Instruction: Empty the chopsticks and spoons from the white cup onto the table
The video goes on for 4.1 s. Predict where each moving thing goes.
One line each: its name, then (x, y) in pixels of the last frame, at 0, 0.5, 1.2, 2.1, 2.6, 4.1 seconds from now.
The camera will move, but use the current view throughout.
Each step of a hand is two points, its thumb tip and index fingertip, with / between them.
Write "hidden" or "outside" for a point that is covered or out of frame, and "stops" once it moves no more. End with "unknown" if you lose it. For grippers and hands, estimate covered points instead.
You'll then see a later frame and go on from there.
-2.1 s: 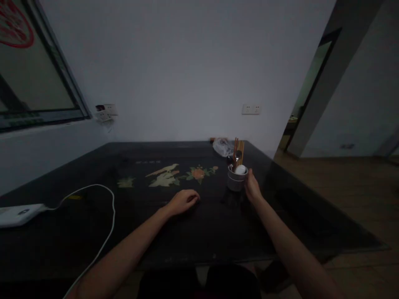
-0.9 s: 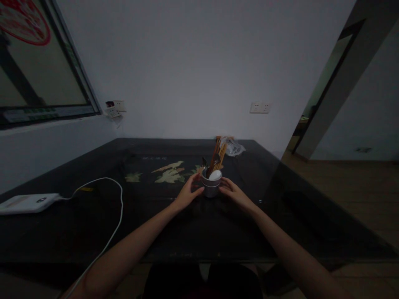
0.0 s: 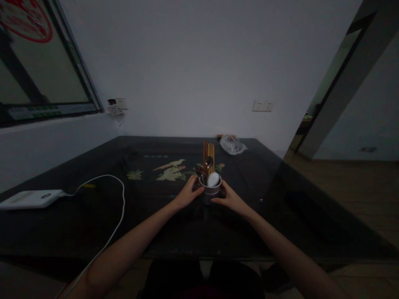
bunch of wooden chopsticks and metal spoons: (208, 163) (208, 164) (211, 162) (208, 164) (207, 162) (154, 174)
left hand: (204, 187)/(204, 179) (206, 190)/(205, 173) (216, 178)/(215, 171) (215, 170)/(217, 174) (213, 164)/(217, 169) (164, 177)/(159, 171)

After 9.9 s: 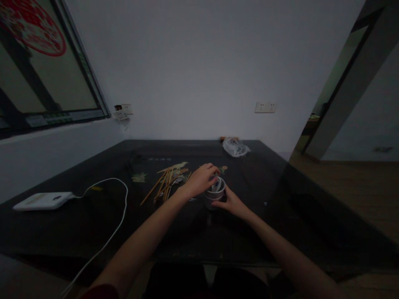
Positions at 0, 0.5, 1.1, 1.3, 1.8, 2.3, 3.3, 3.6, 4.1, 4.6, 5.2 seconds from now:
white soup spoon: (216, 184) (217, 184) (216, 185) (214, 181) (163, 172) (151, 177) (159, 182) (157, 182) (156, 183) (158, 179) (162, 181)
left hand: (217, 179)/(219, 176) (217, 181)/(219, 177) (218, 183)/(220, 181) (213, 173)/(217, 170) (155, 171)/(158, 167) (146, 179)/(149, 175) (155, 186)/(156, 184) (156, 184)/(155, 183) (157, 182)/(155, 182) (161, 178)/(159, 175) (165, 185)/(164, 179)

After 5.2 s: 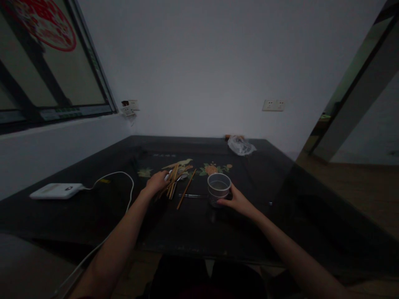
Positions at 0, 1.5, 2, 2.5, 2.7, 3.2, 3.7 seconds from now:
white cup: (219, 189) (216, 191) (215, 192) (167, 156) (148, 163) (150, 167) (150, 169)
left hand: (170, 181)/(169, 175) (205, 196)/(207, 183) (213, 207)/(212, 183) (172, 164)/(164, 155) (155, 166)/(145, 160) (157, 172)/(145, 166) (156, 173)/(144, 166)
right hand: (218, 202)/(220, 179) (216, 208)/(217, 180) (215, 212)/(215, 183) (220, 194)/(220, 182) (221, 194)/(220, 190) (220, 196)/(220, 198) (221, 197)/(220, 198)

